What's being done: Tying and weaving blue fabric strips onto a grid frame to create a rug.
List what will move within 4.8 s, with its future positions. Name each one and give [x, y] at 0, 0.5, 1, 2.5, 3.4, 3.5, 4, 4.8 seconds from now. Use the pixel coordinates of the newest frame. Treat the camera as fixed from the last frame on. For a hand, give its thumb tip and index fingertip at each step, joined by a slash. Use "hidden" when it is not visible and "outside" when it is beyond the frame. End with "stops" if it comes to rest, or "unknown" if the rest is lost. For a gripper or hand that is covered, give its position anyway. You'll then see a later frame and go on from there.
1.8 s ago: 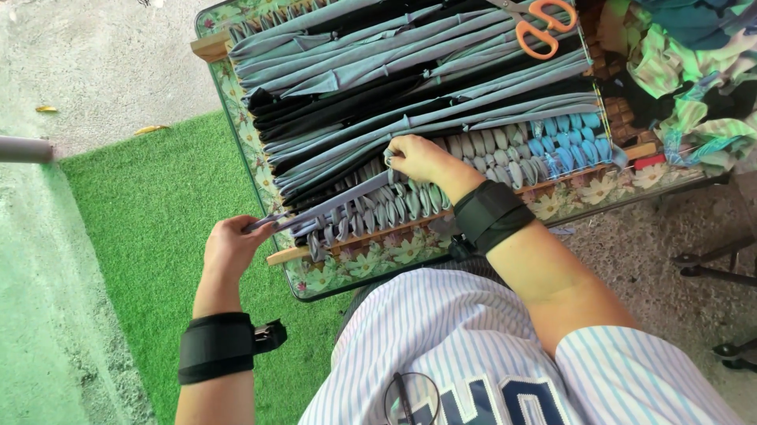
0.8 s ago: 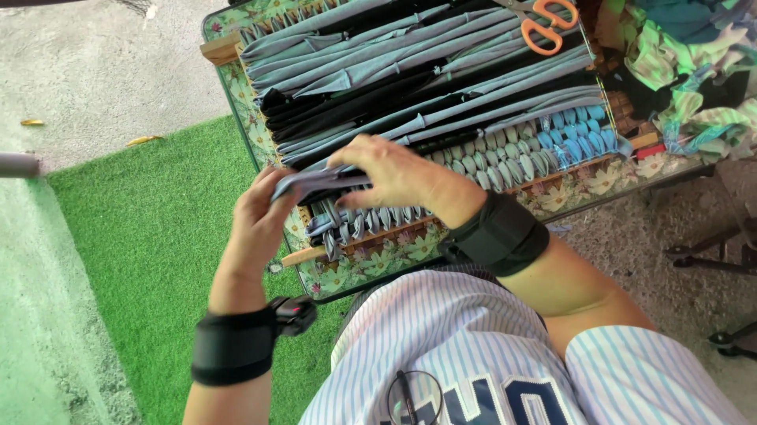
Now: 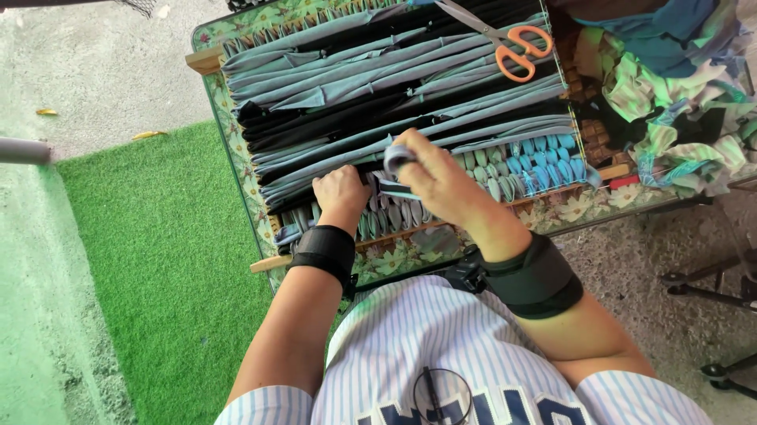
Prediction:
grey-blue fabric strip: [397, 158] [361, 192] [331, 199] [374, 161] [336, 203] [315, 212] [298, 210] [354, 160]
left hand: [369, 190]/[352, 180] [357, 199]/[363, 190] [306, 212]/[306, 199] [366, 185]/[351, 179] [315, 211]/[315, 198] [281, 223]/[287, 212] [236, 216]/[243, 214] [351, 179]/[346, 176]
right hand: [399, 168]/[393, 160] [369, 190]/[371, 183] [359, 177]/[366, 178] [378, 160]/[370, 162] [344, 187]/[351, 188] [349, 184]/[357, 186] [363, 187]/[365, 189] [356, 156]/[344, 156]

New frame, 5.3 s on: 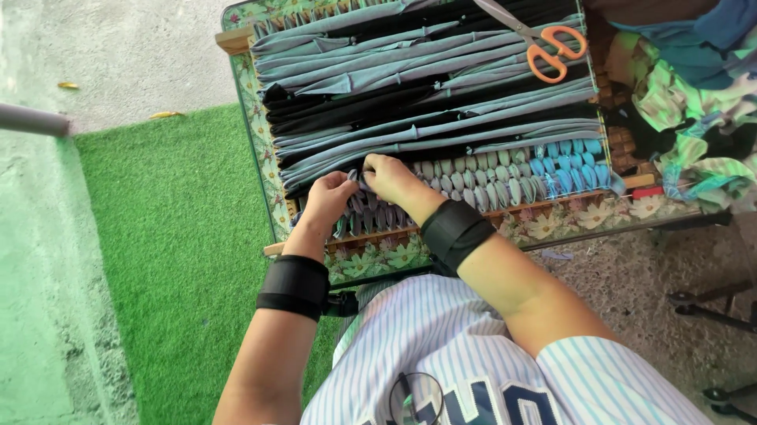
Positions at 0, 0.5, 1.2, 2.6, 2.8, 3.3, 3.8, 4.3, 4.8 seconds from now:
grey-blue fabric strip: [355, 179] [326, 192] [302, 185] [337, 192] [302, 201] [306, 197] [339, 162] [351, 183] [294, 204]
left hand: [357, 184]/[359, 187] [300, 203]/[303, 196] [283, 195]/[285, 185] [323, 198]/[327, 193] [259, 206]/[262, 204] [273, 202]/[278, 192] [338, 186]/[342, 182] [346, 182]/[347, 185] [268, 210]/[266, 199]
right hand: [364, 172]/[363, 170] [352, 173]/[356, 170] [337, 183]/[339, 166] [350, 191]/[345, 183] [357, 182]/[357, 177] [345, 188]/[345, 180] [340, 169]/[343, 176] [356, 185]/[360, 190] [354, 179]/[351, 174]

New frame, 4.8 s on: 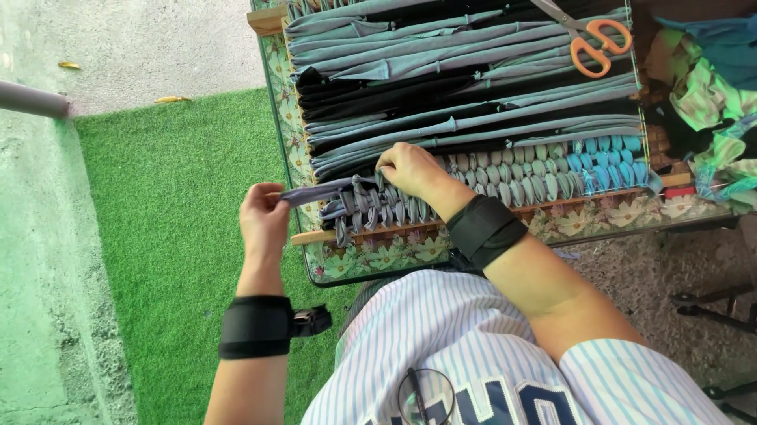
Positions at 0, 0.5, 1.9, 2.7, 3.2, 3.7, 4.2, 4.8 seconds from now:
grey-blue fabric strip: [317, 192] [327, 181] [343, 186] [330, 166] [343, 163] [346, 187] [338, 190] [334, 195]
left hand: [290, 198]/[288, 187] [308, 180]/[310, 174] [324, 192]/[325, 187] [324, 174]/[330, 180] [346, 184]/[339, 189] [342, 193]/[339, 190] [336, 197]/[328, 194] [325, 201]/[322, 203]
right hand: [378, 168]/[375, 164] [350, 180]/[349, 166] [364, 172]/[368, 169] [336, 174]/[339, 173] [346, 164]/[345, 169] [351, 191]/[349, 181] [344, 187]/[341, 189] [350, 195]/[348, 190]

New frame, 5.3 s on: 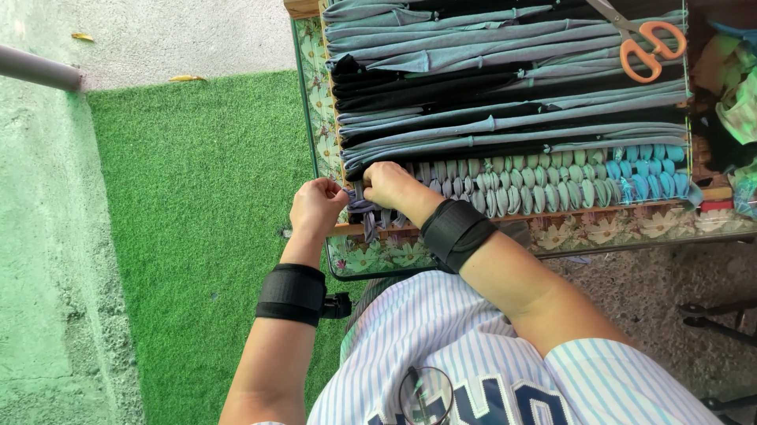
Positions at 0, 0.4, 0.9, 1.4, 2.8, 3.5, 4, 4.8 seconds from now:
grey-blue fabric strip: [354, 196] [354, 197] [350, 199] [350, 201] [350, 201] [350, 202] [353, 203] [403, 188]
left hand: [344, 196]/[338, 200] [345, 200]/[339, 200] [342, 197]/[341, 203] [347, 202]/[339, 205] [341, 195]/[337, 198] [345, 197]/[345, 204] [345, 202]/[340, 206] [385, 194]/[388, 185]
right hand: [367, 195]/[366, 190] [378, 191]/[377, 186] [357, 198]/[354, 193] [356, 203]/[359, 197] [364, 195]/[362, 189] [356, 205]/[358, 198] [359, 202]/[358, 195] [427, 183]/[429, 156]

